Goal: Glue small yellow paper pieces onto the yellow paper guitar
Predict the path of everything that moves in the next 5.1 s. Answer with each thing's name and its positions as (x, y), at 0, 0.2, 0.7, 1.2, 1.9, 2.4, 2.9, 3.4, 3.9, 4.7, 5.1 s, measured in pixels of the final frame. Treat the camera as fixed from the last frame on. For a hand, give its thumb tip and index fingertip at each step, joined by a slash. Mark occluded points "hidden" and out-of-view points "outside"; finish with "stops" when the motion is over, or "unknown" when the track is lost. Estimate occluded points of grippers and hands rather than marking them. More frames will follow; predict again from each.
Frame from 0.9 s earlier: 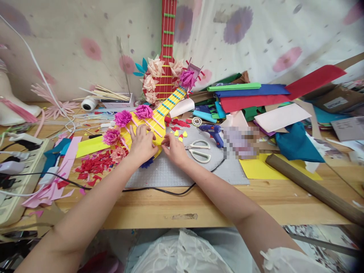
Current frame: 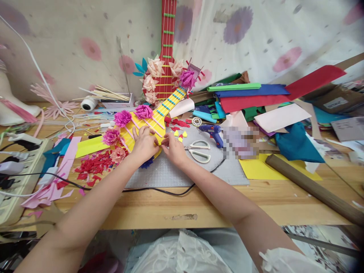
blue hot glue gun: (213, 132) (213, 132) (213, 132) (213, 132) (213, 132) (213, 132) (213, 131) (211, 131) (222, 132) (207, 137) (207, 136)
small yellow paper piece: hidden hidden hidden hidden hidden (143, 126) (146, 127) (155, 129) (181, 140) stops
left hand: (158, 145)/(158, 146) (159, 146)/(159, 147) (158, 144)/(157, 144) (157, 145)/(157, 145) (148, 134)/(146, 132) (148, 128)/(147, 125) (148, 129)/(150, 129) (161, 130)/(158, 129) (187, 142)/(182, 143) (182, 142)/(179, 143) (182, 142)/(179, 143)
right hand: (163, 146)/(162, 139) (163, 146)/(162, 139) (164, 146)/(163, 139) (164, 146)/(162, 139) (200, 141)/(200, 145) (214, 140)/(219, 150) (215, 139)/(222, 144) (207, 136)/(212, 136) (215, 136)/(218, 142) (202, 144)/(206, 147) (201, 144)/(205, 146)

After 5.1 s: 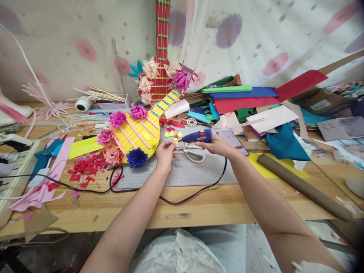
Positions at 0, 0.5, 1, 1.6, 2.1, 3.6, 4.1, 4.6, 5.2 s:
blue hot glue gun: (200, 136) (200, 135) (203, 129) stops
small yellow paper piece: (175, 140) (176, 141) (175, 141) (175, 140) (169, 141) (153, 149) (154, 146) stops
left hand: (177, 143)/(173, 143) (178, 142)/(174, 144) (176, 143)/(174, 143) (174, 142)/(174, 143) (166, 143)/(162, 139) (150, 151)/(153, 133) (149, 146)/(154, 132) (151, 147)/(153, 140) (151, 146)/(151, 147)
right hand: (195, 144)/(199, 146) (195, 141)/(202, 146) (197, 132)/(202, 135) (181, 142)/(185, 143) (168, 140)/(172, 143) (155, 148)/(158, 150) stops

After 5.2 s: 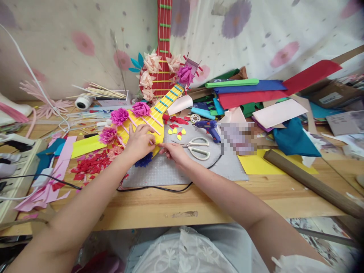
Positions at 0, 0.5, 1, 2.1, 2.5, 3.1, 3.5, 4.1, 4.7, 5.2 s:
left hand: (154, 144)/(154, 145) (154, 143)/(154, 136) (154, 142)/(154, 134) (152, 142)/(153, 134) (152, 140)/(153, 134) (153, 139)/(154, 131) (151, 139)/(150, 130) (148, 138)/(149, 131) (158, 143)/(159, 135) (160, 146)/(161, 133)
right hand: (160, 145)/(159, 148) (161, 144)/(160, 148) (161, 144)/(160, 148) (161, 145)/(158, 142) (161, 145)/(159, 142) (161, 145)/(157, 141) (161, 145)/(158, 143) (161, 146)/(159, 142) (172, 146)/(172, 139) (182, 146)/(182, 140)

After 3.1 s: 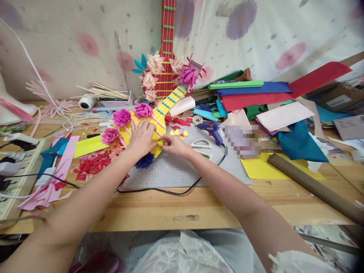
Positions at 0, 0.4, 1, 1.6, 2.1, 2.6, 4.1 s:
small yellow paper piece: hidden hidden hidden hidden hidden (144, 130) (188, 148)
left hand: (155, 141)/(156, 132) (153, 140)/(152, 131) (150, 139)/(151, 132) (160, 145)/(161, 137) (162, 147)/(163, 134) (145, 131)/(145, 128) (191, 148)/(189, 150)
right hand: (163, 147)/(159, 143) (163, 147)/(160, 144) (162, 147)/(161, 143) (174, 148)/(174, 141) (184, 148)/(184, 142) (197, 138)/(201, 147) (212, 135)/(211, 136)

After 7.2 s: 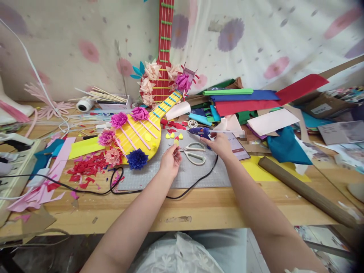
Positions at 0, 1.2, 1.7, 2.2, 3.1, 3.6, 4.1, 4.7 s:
small yellow paper piece: (176, 142) (163, 151) (155, 151) (154, 151) (156, 148) (156, 148) (155, 148) (155, 144)
left hand: (176, 145)/(177, 146) (141, 137)/(133, 130) (149, 152)/(148, 131) (152, 151)/(153, 129) (152, 146)/(158, 129) (152, 146)/(156, 128) (151, 144)/(150, 126) (151, 146)/(150, 144)
right hand: (201, 138)/(208, 137) (164, 150)/(168, 154) (155, 150)/(160, 154) (155, 149)/(159, 152) (160, 147)/(158, 150) (159, 146)/(158, 150) (160, 146)/(158, 150) (159, 148)/(157, 146)

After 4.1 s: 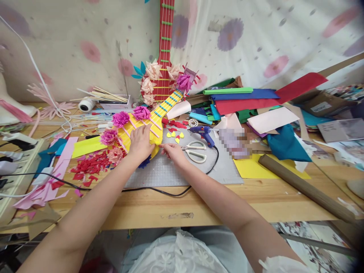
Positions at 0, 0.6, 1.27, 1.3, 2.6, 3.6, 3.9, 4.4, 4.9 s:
left hand: (153, 142)/(152, 125) (152, 144)/(151, 143) (154, 145)/(154, 143) (154, 145)/(154, 142) (153, 144)/(155, 144) (170, 143)/(175, 140) (176, 165)/(181, 160) (175, 166)/(179, 160) (175, 153)/(179, 148)
right hand: (161, 145)/(159, 149) (161, 147)/(159, 144) (161, 147)/(158, 145) (161, 147)/(158, 144) (161, 146)/(159, 145) (207, 140)/(208, 150) (212, 140)/(217, 147) (192, 143)/(191, 142) (179, 142)/(177, 134)

